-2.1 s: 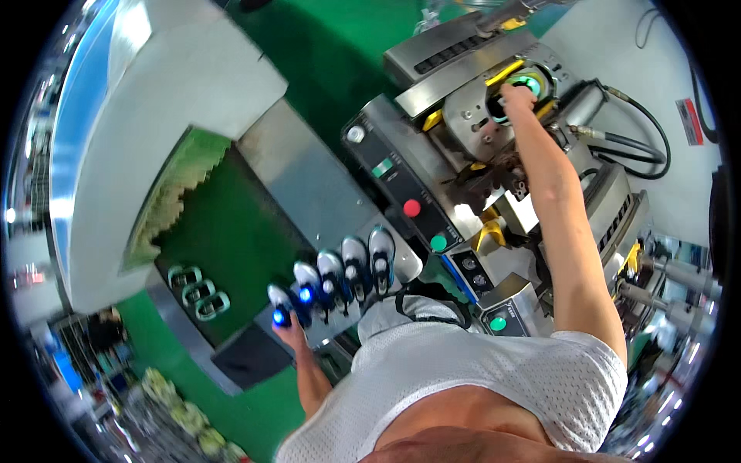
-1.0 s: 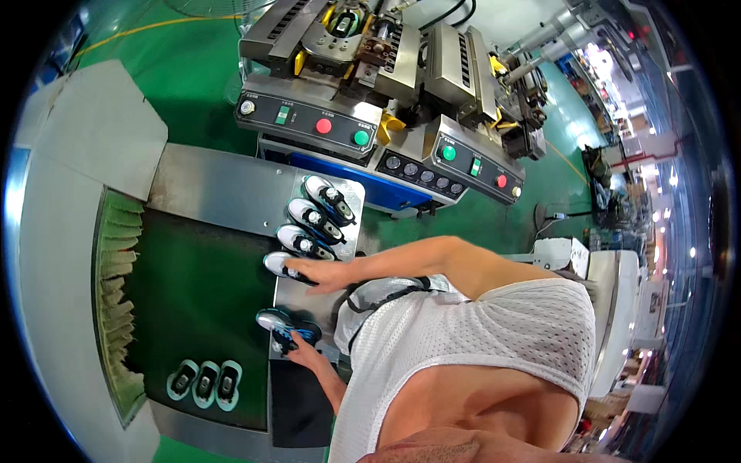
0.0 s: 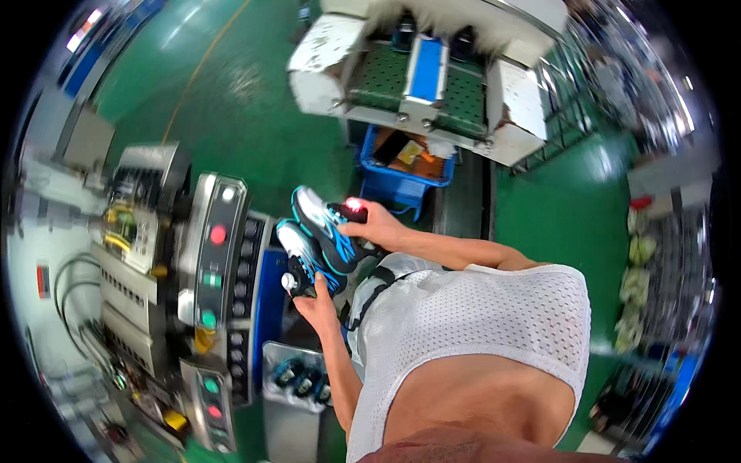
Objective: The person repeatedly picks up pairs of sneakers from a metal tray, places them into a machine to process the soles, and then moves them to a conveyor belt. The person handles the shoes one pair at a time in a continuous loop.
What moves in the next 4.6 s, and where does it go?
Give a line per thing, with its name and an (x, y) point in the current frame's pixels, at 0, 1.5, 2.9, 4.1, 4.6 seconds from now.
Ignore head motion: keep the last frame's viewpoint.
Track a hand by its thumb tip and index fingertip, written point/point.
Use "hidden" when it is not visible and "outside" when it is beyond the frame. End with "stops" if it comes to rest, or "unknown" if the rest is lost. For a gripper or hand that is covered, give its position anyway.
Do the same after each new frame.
mint green sneaker: hidden (150, 200) (150, 200) (355, 421) (348, 403)
mint green sneaker: (446, 448) (446, 448) (247, 218) (150, 195) (143, 178)
left hand: (317, 276)/(297, 269) (448, 448)/(458, 455) (141, 234)/(130, 236) (375, 421)/(369, 441) (353, 379)/(358, 399)
right hand: (340, 229)/(339, 221) (319, 281)/(302, 271) (244, 213)/(245, 209) (158, 202)/(169, 194) (190, 287)/(162, 267)

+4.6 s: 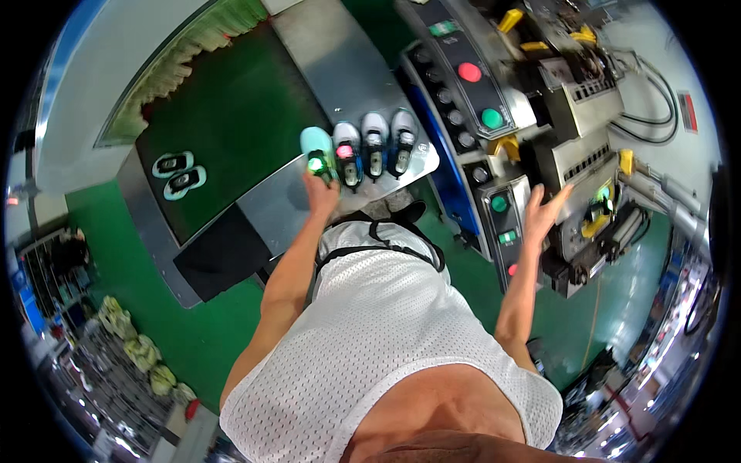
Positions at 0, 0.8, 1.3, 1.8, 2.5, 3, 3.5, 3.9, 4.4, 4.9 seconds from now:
mint green sneaker: hidden hidden hidden (645, 90) (645, 90) (645, 90) (603, 53) (633, 24) (275, 158) (291, 179)
mint green sneaker: (184, 182) (197, 193) (338, 120) (541, 182) (568, 177) (566, 177) (571, 173) (568, 62) (536, 40) (536, 33)
left hand: (334, 182)/(312, 165) (181, 190)/(181, 193) (342, 144)/(339, 134) (503, 77)/(515, 56) (499, 65)/(510, 48) (542, 38)/(540, 20) (539, 31)/(530, 6) (497, 10)/outside (268, 172)/(245, 170) (305, 194)/(284, 194)
right hand: (539, 186)/(569, 185) (425, 224)/(446, 204) (334, 165)/(347, 134) (539, 216)/(531, 188) (561, 209)/(556, 180) (552, 209)/(552, 186) (562, 198)/(554, 182) (570, 74)/(560, 72) (527, 34)/(542, 51) (512, 55)/(536, 43)

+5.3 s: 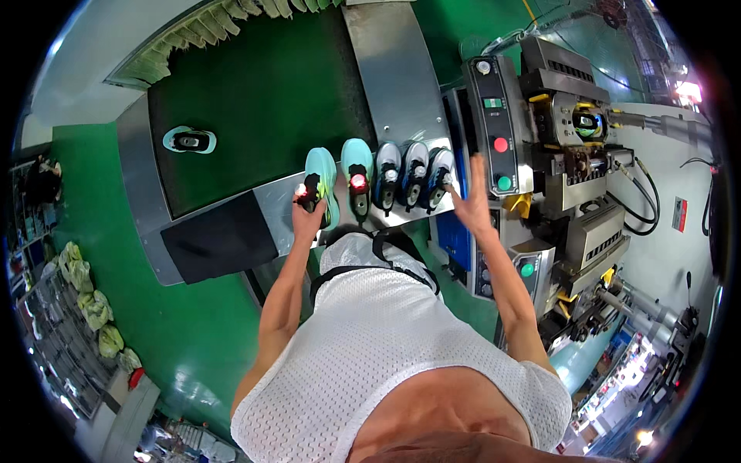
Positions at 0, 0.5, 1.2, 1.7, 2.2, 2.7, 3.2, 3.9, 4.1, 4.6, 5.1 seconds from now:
mint green sneaker: (318, 185) (268, 183) (362, 241) (395, 357) (408, 434) stops
mint green sneaker: (358, 176) (343, 174) (349, 282) (310, 379) (347, 446) stops
mint green sneaker: (601, 286) (601, 286) (601, 286) (601, 286) (601, 286) (601, 286) (601, 286) (601, 286) (601, 286) (574, 261) (524, 265)
mint green sneaker: (189, 141) (189, 141) (189, 141) (189, 141) (189, 141) (189, 141) (201, 143) (549, 326) (545, 366) (550, 373) (582, 268)
left hand: (324, 202)/(307, 192) (270, 194)/(262, 183) (318, 295)/(361, 278) (393, 428)/(409, 420) (384, 269)/(395, 257) (174, 153)/(151, 151) (194, 143)/(192, 138) (573, 289)/(594, 287) (579, 293)/(587, 277) (575, 259)/(574, 246) (492, 252)/(505, 220)
right hand: (451, 190)/(476, 158) (344, 184)/(362, 174) (324, 371)/(338, 372) (328, 436)/(317, 444) (420, 364)/(434, 364) (430, 288)/(444, 279) (383, 221)/(396, 203) (517, 316)/(520, 300) (515, 359)/(515, 345) (511, 364)/(511, 355) (576, 256)/(573, 264)

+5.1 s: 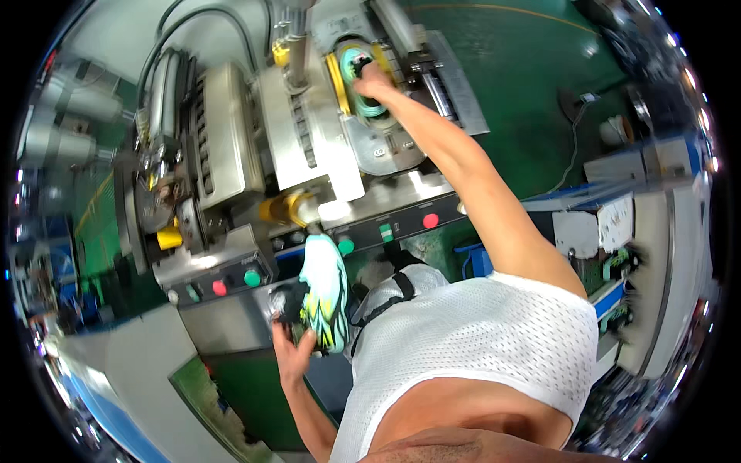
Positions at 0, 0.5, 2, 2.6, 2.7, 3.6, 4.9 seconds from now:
mint green sneaker: (320, 294) (313, 377) (306, 364) stops
mint green sneaker: hidden hidden hidden (151, 181) (151, 181) (151, 181) (226, 353)
mint green sneaker: (362, 79) (342, 80) hidden (357, 55) stops
white and blue sneaker: hidden hidden (249, 393) (266, 378) (265, 370) (255, 276) (193, 135)
left hand: (312, 333)/(287, 307) (322, 375)/(310, 383) (264, 392)/(256, 392) (266, 375)/(241, 352) (259, 367)/(235, 345) (171, 205)/(163, 193) (245, 362)/(232, 366)
right hand: (354, 82)/(371, 77) (350, 82)/(362, 59) (390, 306)/(393, 285) (267, 362)/(267, 365) (268, 352)/(266, 354) (313, 270)/(282, 258) (183, 151)/(198, 129)

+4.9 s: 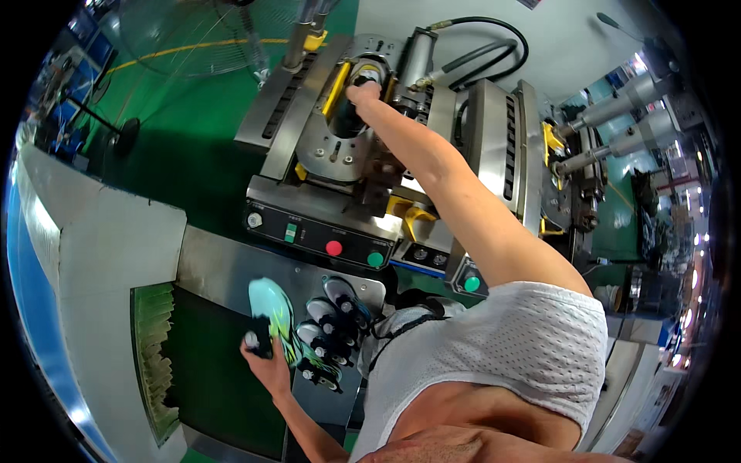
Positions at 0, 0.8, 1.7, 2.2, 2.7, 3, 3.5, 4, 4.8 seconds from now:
mint green sneaker: (273, 322) (300, 396) (303, 386) stops
white and blue sneaker: (362, 90) (342, 121) hidden hidden hidden hidden hidden hidden hidden
mint sneaker with black sole: hidden hidden hidden (186, 347) (305, 393) (436, 368) (542, 303) (547, 300) (561, 301)
left hand: (275, 341)/(249, 336) (315, 391)/(302, 401) (158, 329)/(154, 326) (195, 349)/(179, 341) (286, 390)/(271, 372) (388, 348)/(388, 319) (498, 308)/(503, 291) (477, 320)/(480, 303) (532, 212)/(524, 188)
right hand: (340, 94)/(364, 89) (332, 177)/(330, 143) (469, 322)/(472, 300) (454, 357)/(462, 343) (352, 360)/(347, 356) (428, 342)/(396, 345) (530, 319)/(526, 301) (546, 319)/(531, 299) (549, 322)/(535, 299)

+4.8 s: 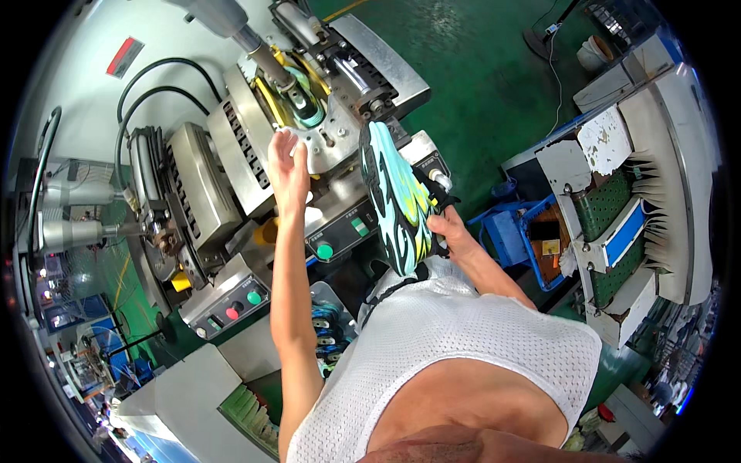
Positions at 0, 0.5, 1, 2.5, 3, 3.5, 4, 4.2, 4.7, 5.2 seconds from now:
mint green sneaker: (301, 97) (301, 100) (285, 192) (357, 397) stops
mint sneaker with black sole: (397, 199) (437, 194) (317, 115) (313, 68) stops
mint sneaker with black sole: hidden hidden hidden hidden (285, 420) (297, 407) (300, 398) (292, 383) (265, 255) (263, 260)
left hand: (301, 142)/(281, 130) (301, 103)/(277, 100) (284, 224)/(259, 207) (347, 403)/(338, 411) (277, 422)/(276, 424) (304, 410)/(295, 413) (307, 410)/(296, 400) (274, 389)/(265, 369) (220, 317)/(203, 306) (176, 247)/(166, 241)
right hand: (430, 220)/(412, 196) (450, 223)/(446, 189) (325, 111)/(330, 106) (355, 245)/(321, 229) (461, 241)/(450, 214) (416, 271)/(414, 251) (303, 372)/(312, 369) (283, 362)/(292, 375) (291, 263)/(276, 254) (286, 267)/(272, 259)

